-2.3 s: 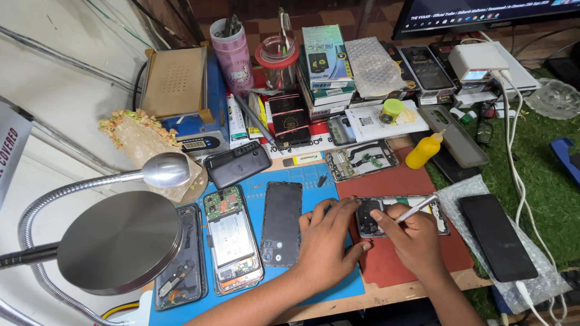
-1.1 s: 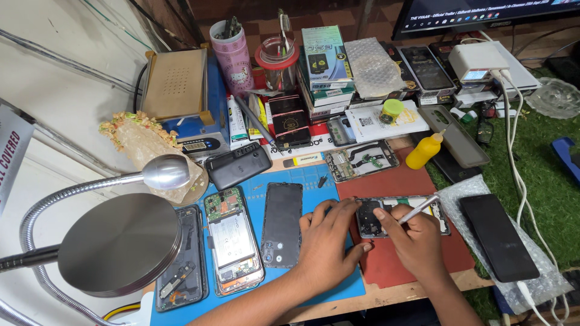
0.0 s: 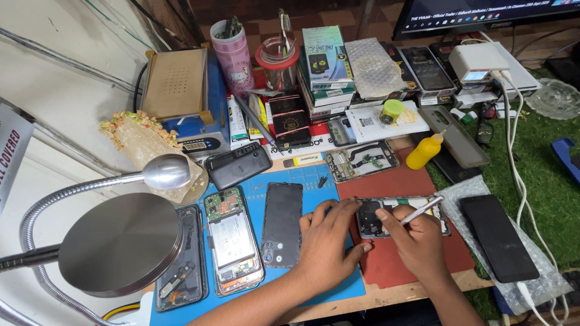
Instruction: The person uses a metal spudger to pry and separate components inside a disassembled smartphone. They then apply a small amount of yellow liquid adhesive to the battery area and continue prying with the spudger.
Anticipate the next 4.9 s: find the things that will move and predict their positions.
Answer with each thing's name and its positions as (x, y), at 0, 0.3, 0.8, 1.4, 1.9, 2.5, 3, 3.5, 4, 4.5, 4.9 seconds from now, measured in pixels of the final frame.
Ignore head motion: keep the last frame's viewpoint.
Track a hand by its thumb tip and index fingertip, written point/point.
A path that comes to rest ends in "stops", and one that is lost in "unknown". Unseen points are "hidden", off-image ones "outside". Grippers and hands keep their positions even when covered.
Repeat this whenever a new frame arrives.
left hand: (368, 249)/(356, 204) (367, 249)/(355, 202) (367, 250)/(355, 203) (368, 250)/(356, 202) (368, 251)/(357, 205) (368, 253)/(360, 211) stops

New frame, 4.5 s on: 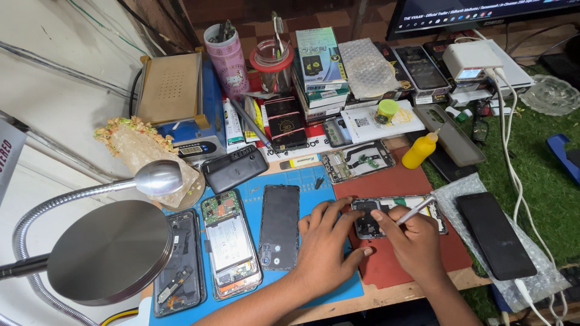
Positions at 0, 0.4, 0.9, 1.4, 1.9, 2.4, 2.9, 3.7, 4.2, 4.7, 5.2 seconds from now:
left hand: (368, 255)/(358, 214) (369, 256)/(359, 215) (368, 255)/(358, 215) (368, 255)/(357, 215) (368, 256)/(357, 214) (368, 257)/(355, 209) (370, 258)/(355, 209) (369, 259)/(354, 209) stops

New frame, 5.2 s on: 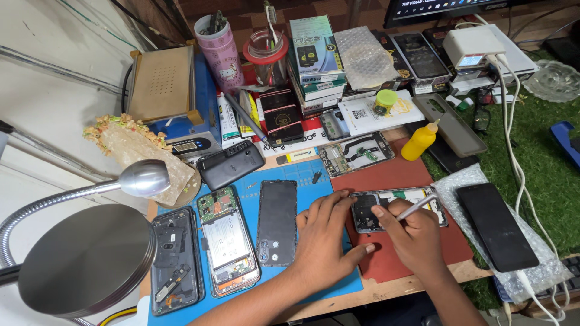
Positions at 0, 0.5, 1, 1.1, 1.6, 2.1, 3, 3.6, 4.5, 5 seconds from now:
silver metal spudger: (413, 208) (410, 209) (411, 211) (411, 210) (429, 210) (428, 212) (442, 207) (445, 205) (441, 215) (443, 221)
left hand: (371, 252)/(351, 199) (370, 252)/(351, 199) (369, 251)/(351, 199) (369, 251)/(350, 200) (370, 252)/(359, 212) (374, 256)/(373, 249) outside outside (375, 259)/(387, 227) (384, 230)/(367, 177)
right hand: (377, 209)/(393, 228) (375, 210)/(390, 225) (375, 210)/(391, 228) (377, 207)/(395, 226) (389, 209)/(391, 224) (399, 213)/(393, 225) (415, 198)/(410, 215) (416, 202)/(411, 212) (412, 218)/(409, 212) (412, 225)/(414, 217)

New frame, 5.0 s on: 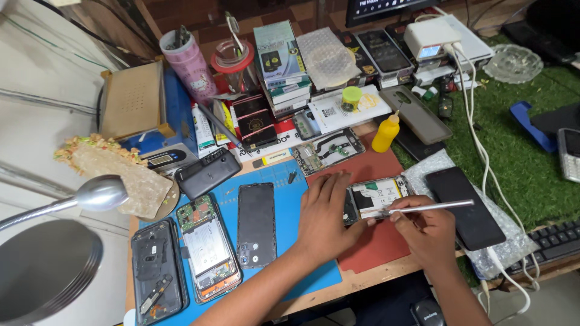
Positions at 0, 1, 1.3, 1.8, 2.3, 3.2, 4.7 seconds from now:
silver metal spudger: (424, 207) (425, 219) (419, 221) (418, 223) (424, 222) (424, 220) (450, 209)
left hand: (367, 222)/(346, 173) (361, 231)/(358, 198) (362, 231)/(359, 199) (361, 232)/(360, 198) (363, 232)/(359, 199) (363, 232)/(357, 197) outside
right hand: (396, 215)/(396, 207) (397, 232)/(392, 223) (390, 234)/(387, 224) (389, 234)/(386, 225) (396, 234)/(391, 224) (393, 232)/(391, 222) (420, 210)/(413, 203)

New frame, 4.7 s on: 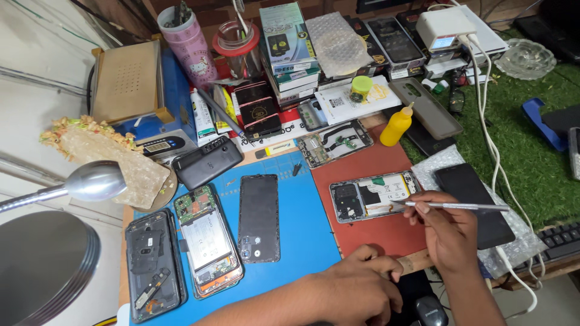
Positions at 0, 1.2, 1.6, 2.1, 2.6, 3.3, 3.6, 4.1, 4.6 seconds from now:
silver metal spudger: (453, 206) (435, 146) (458, 275) (455, 287) (450, 285) (449, 284) (449, 284) (451, 282) (455, 279)
yellow squeeze bottle: (396, 127) (409, 127) (436, 242) (444, 265) (436, 259) (435, 258) (435, 258) (438, 256) (443, 257)
left hand: outside outside/(392, 317) (398, 313)/(387, 299) (375, 230)/(350, 178) (366, 223)/(353, 183) (366, 224)/(358, 186) stops
right hand: (423, 206)/(416, 199) (402, 132)/(429, 112) (433, 253)/(443, 226) (429, 270)/(446, 247) (427, 265)/(441, 241) (426, 265)/(438, 241) (426, 264)/(439, 240) (428, 264)/(441, 240) (431, 263)/(445, 241)

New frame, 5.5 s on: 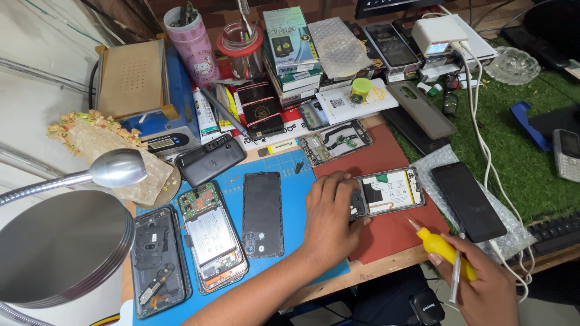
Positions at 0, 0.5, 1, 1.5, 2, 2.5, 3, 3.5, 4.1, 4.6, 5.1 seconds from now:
silver metal spudger: (456, 272) (462, 271) (485, 189) (409, 138) (454, 218) (434, 234) (429, 235) stops
yellow squeeze bottle: (444, 251) (449, 252) (450, 170) (390, 127) stops
right hand: (433, 259)/(446, 237) (439, 258)/(451, 237) (453, 182)/(474, 161) (392, 134)/(407, 117) (429, 209)/(415, 202) (403, 227)/(402, 219) stops

